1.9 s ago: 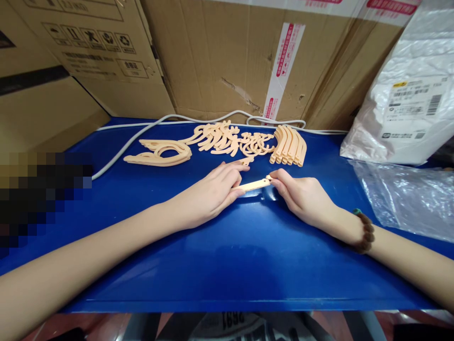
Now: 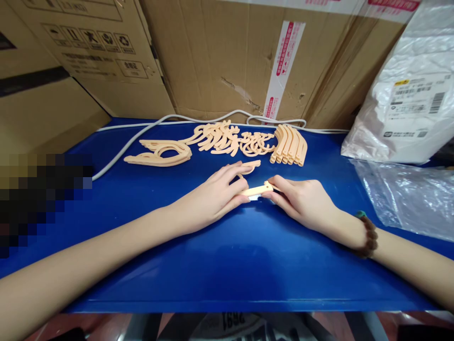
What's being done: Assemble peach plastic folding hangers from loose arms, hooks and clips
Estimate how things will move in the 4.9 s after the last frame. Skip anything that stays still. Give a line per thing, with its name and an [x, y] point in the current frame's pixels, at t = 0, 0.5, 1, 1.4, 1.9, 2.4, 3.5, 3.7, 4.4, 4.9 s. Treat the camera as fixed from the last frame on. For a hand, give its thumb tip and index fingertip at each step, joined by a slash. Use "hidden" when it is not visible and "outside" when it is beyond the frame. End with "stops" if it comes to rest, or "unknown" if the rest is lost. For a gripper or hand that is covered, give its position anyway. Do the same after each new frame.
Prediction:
peach folding hanger: [246, 187] [243, 187] [240, 188] [243, 188] [243, 188] [244, 191] [245, 203] [242, 203] [245, 204] [238, 197]
left hand: [248, 198]/[245, 198] [247, 200]/[247, 200] [236, 180]/[243, 181] [247, 201]/[248, 198] [248, 200]/[247, 200] [248, 202]/[247, 202] [238, 193]/[249, 188] [241, 193]/[244, 170] [241, 192]/[244, 172] [239, 191]/[244, 174]
right hand: [265, 194]/[269, 190] [266, 192]/[271, 193] [267, 194]/[272, 193] [267, 194]/[274, 193] [266, 194]/[270, 186] [266, 197]/[274, 191] [264, 237]/[284, 219] [268, 253]/[280, 217] [264, 241]/[270, 211] [269, 218]/[254, 219]

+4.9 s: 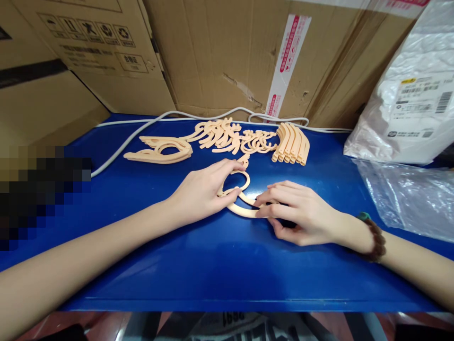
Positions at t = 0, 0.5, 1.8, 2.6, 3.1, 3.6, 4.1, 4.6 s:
peach folding hanger: [240, 196] [240, 192] [241, 190] [255, 183] [255, 184] [256, 184] [255, 185] [257, 188]
left hand: [241, 189]/[246, 173] [239, 189]/[246, 173] [230, 177]/[247, 166] [245, 200]/[250, 163] [246, 203]/[252, 162] [245, 203]/[255, 164] [242, 198]/[255, 163] [246, 205]/[256, 166]
right hand: [272, 217]/[256, 218] [274, 211]/[254, 210] [266, 199]/[260, 189] [273, 182]/[275, 185] [276, 180]/[279, 190] [273, 182]/[280, 193] [274, 183]/[279, 192] [273, 186]/[278, 195]

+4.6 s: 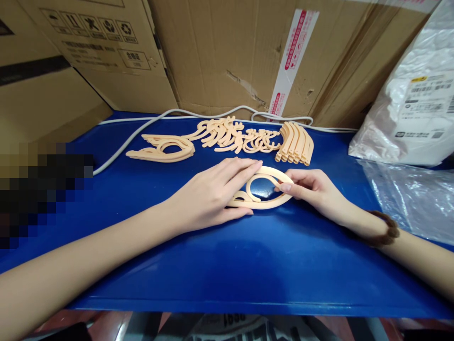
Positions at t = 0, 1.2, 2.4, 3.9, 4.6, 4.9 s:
peach folding hanger: [261, 189] [262, 191] [165, 126] [166, 142] stops
left hand: [250, 206]/[260, 166] [252, 212]/[262, 167] [173, 141]/[170, 108] [164, 155]/[172, 131] [157, 156]/[170, 131] [156, 157]/[170, 131]
right hand: [277, 187]/[281, 196] [276, 188]/[286, 197] [270, 210]/[258, 196] [270, 211]/[261, 205] stops

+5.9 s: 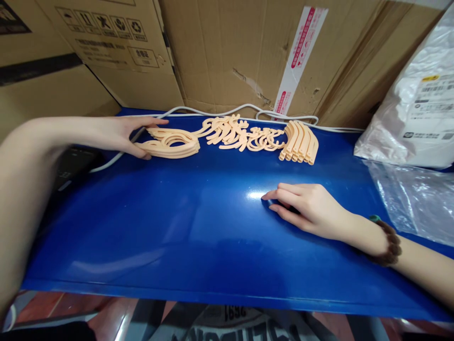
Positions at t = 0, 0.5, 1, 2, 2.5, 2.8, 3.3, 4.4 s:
left hand: [152, 153]/[164, 120] [153, 153]/[164, 121] [154, 153]/[164, 120] [153, 132]/[158, 122] [161, 128]/[159, 122] [160, 129]/[161, 122] [153, 128]/[159, 116] [257, 191]/[255, 166]
right hand: [274, 208]/[265, 203] [273, 208]/[264, 202] [274, 208]/[265, 202] [274, 208]/[265, 202] [273, 208]/[265, 202] [273, 208]/[265, 202] [273, 208]/[265, 202] [277, 193]/[267, 179]

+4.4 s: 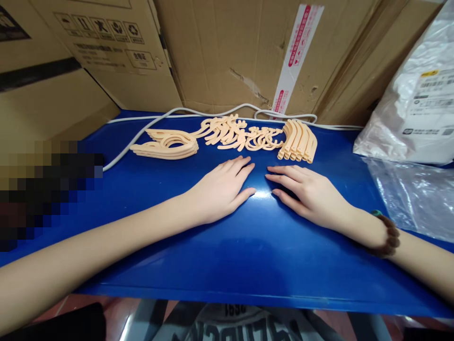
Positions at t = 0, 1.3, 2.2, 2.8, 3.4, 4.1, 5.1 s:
right hand: [275, 191]/[265, 178] [275, 192]/[265, 179] [299, 126]/[320, 121] [296, 128]/[314, 124] [299, 125]/[309, 125] [307, 134]/[316, 129] [307, 136]/[319, 133]

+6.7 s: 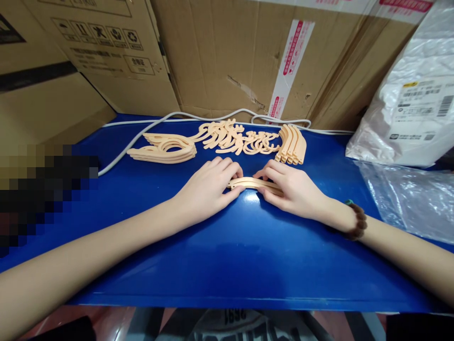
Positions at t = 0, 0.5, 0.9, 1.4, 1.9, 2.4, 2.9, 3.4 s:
curved peach hanger arm: [254, 185] [254, 185] [255, 184] [262, 187] [268, 193] [272, 197] [251, 190] [225, 173]
peach hanger hook: hidden hidden hidden hidden [260, 150] [256, 148] [273, 133] [276, 163]
left hand: [243, 186]/[239, 183] [244, 184]/[242, 182] [243, 184]/[243, 182] [245, 185]/[241, 186] [247, 189]/[241, 189] [251, 188]/[244, 188] [246, 160]/[250, 162] [235, 152]/[237, 166]
right hand: [260, 190]/[255, 180] [263, 190]/[254, 180] [263, 189]/[254, 180] [265, 173]/[257, 163] [256, 151]/[256, 150] [254, 149]/[259, 154] [268, 146]/[265, 149] [263, 164]/[262, 162]

